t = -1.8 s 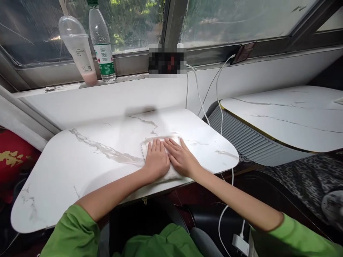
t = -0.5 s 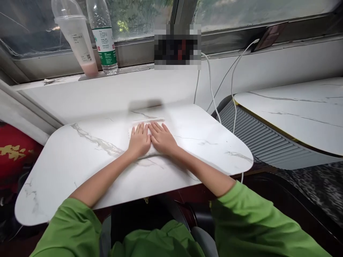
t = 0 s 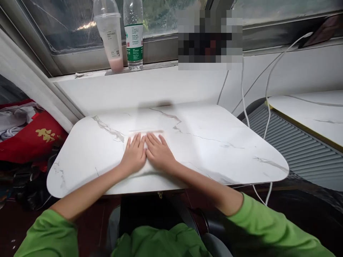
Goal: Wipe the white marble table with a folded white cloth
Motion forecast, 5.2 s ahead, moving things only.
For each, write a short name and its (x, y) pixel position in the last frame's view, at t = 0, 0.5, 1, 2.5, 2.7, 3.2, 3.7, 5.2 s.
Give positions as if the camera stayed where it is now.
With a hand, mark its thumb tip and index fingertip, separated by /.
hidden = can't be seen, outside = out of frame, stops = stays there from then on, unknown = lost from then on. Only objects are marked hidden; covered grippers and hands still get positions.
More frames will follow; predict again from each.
folded white cloth: (145, 151) (138, 119) (138, 130) (109, 129) (99, 149) (77, 177) (94, 128) (129, 138)
left hand: (144, 149)/(144, 138) (135, 115)/(136, 108) (135, 129)/(136, 121) (104, 126)/(107, 120) (92, 147)/(97, 138) (70, 173)/(76, 160) (90, 125)/(94, 119) (128, 135)/(127, 128)
right hand: (147, 149)/(144, 138) (138, 115)/(138, 108) (138, 129)/(138, 121) (106, 128)/(110, 119) (94, 150)/(99, 137) (68, 182)/(73, 161) (89, 129)/(93, 120) (131, 134)/(128, 127)

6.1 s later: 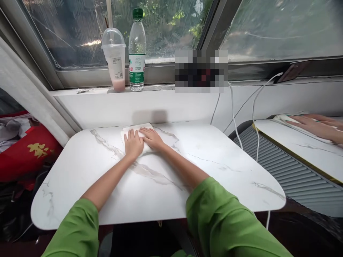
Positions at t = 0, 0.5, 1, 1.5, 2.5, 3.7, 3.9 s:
folded white cloth: (139, 138) (178, 188) (168, 137) (167, 131) (223, 161) (195, 146) (192, 167)
left hand: (139, 137)/(136, 131) (186, 191)/(179, 169) (169, 137)/(167, 128) (167, 130)/(166, 121) (230, 158)/(221, 146) (199, 144)/(196, 134) (196, 165)/(194, 153)
right hand: (142, 137)/(138, 131) (185, 188)/(178, 169) (171, 135)/(165, 128) (171, 128)/(166, 122) (229, 155)/(216, 143) (200, 143)/(195, 133) (198, 163)/(192, 150)

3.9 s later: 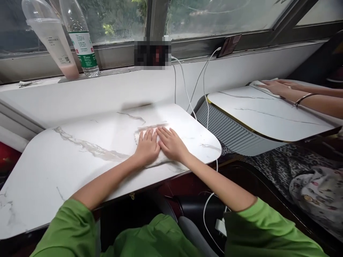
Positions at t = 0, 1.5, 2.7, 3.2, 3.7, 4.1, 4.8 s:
folded white cloth: (155, 145) (124, 128) (103, 125) (102, 136) (92, 171) (77, 147) (79, 131)
left hand: (157, 143)/(156, 132) (121, 123)/(124, 118) (99, 119)/(103, 115) (99, 133)/(101, 126) (87, 170)/(89, 157) (71, 142)/(74, 136) (71, 127)/(76, 122)
right hand: (159, 141)/(154, 130) (125, 125)/(124, 118) (102, 121)/(101, 114) (100, 136)/(101, 126) (91, 172)/(90, 156) (74, 147)/(75, 136) (76, 130)/(76, 122)

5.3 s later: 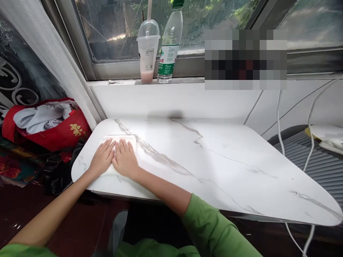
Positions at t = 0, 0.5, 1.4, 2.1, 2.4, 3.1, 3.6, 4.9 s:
folded white cloth: (116, 156) (103, 150) (122, 125) (143, 170) (145, 144) (153, 124) (176, 162) (185, 124)
left hand: (113, 151)/(116, 142) (98, 146)/(100, 140) (119, 121)/(121, 117) (140, 167)/(144, 153) (144, 140)/(146, 133) (152, 120)/(152, 116) (178, 158)/(174, 147) (188, 120)/(185, 114)
right hand: (113, 156)/(116, 142) (98, 152)/(102, 139) (119, 123)/(122, 117) (142, 174)/(140, 156) (146, 142)/(145, 133) (156, 122)/(152, 116) (182, 163)/(174, 148) (191, 120)/(184, 114)

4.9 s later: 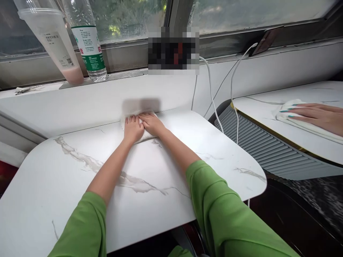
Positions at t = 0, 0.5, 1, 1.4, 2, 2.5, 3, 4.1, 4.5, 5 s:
folded white cloth: (140, 127) (162, 157) (216, 177) (196, 138) (182, 119) (181, 131) (175, 185) (155, 126) (154, 149) (146, 197)
left hand: (140, 122)/(137, 116) (167, 156)/(158, 140) (229, 173)/(209, 152) (202, 133)/(192, 123) (184, 111)/(178, 105) (185, 127)/(178, 118) (182, 182)/(176, 162) (155, 120)/(154, 114) (155, 144)/(153, 133) (149, 192)/(147, 170)
right hand: (144, 121)/(137, 116) (168, 153)/(156, 141) (224, 166)/(205, 153) (200, 130)/(189, 122) (184, 111)/(177, 105) (185, 126)/(179, 119) (184, 179)/(175, 162) (159, 120)/(153, 115) (158, 143)/(153, 134) (152, 189)/(145, 170)

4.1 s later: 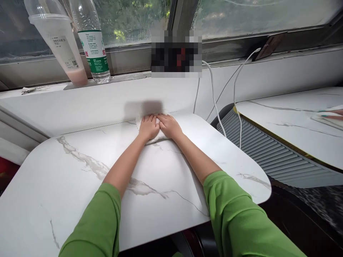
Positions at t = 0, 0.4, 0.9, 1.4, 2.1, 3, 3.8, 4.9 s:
folded white cloth: (156, 128) (154, 151) (145, 200) (123, 151) (123, 133) (100, 210) (80, 148) (51, 203)
left hand: (157, 123)/(156, 116) (156, 147)/(154, 135) (148, 195)/(147, 172) (121, 148)/(124, 138) (120, 129)/(122, 121) (98, 203)/(99, 178) (74, 142)/(80, 135) (43, 199)/(54, 179)
right hand: (160, 122)/(154, 117) (159, 145)/(154, 136) (152, 192)/(145, 172) (126, 146)/(123, 137) (125, 128)/(123, 122) (100, 205)/(100, 181) (78, 144)/(80, 140) (43, 203)/(51, 181)

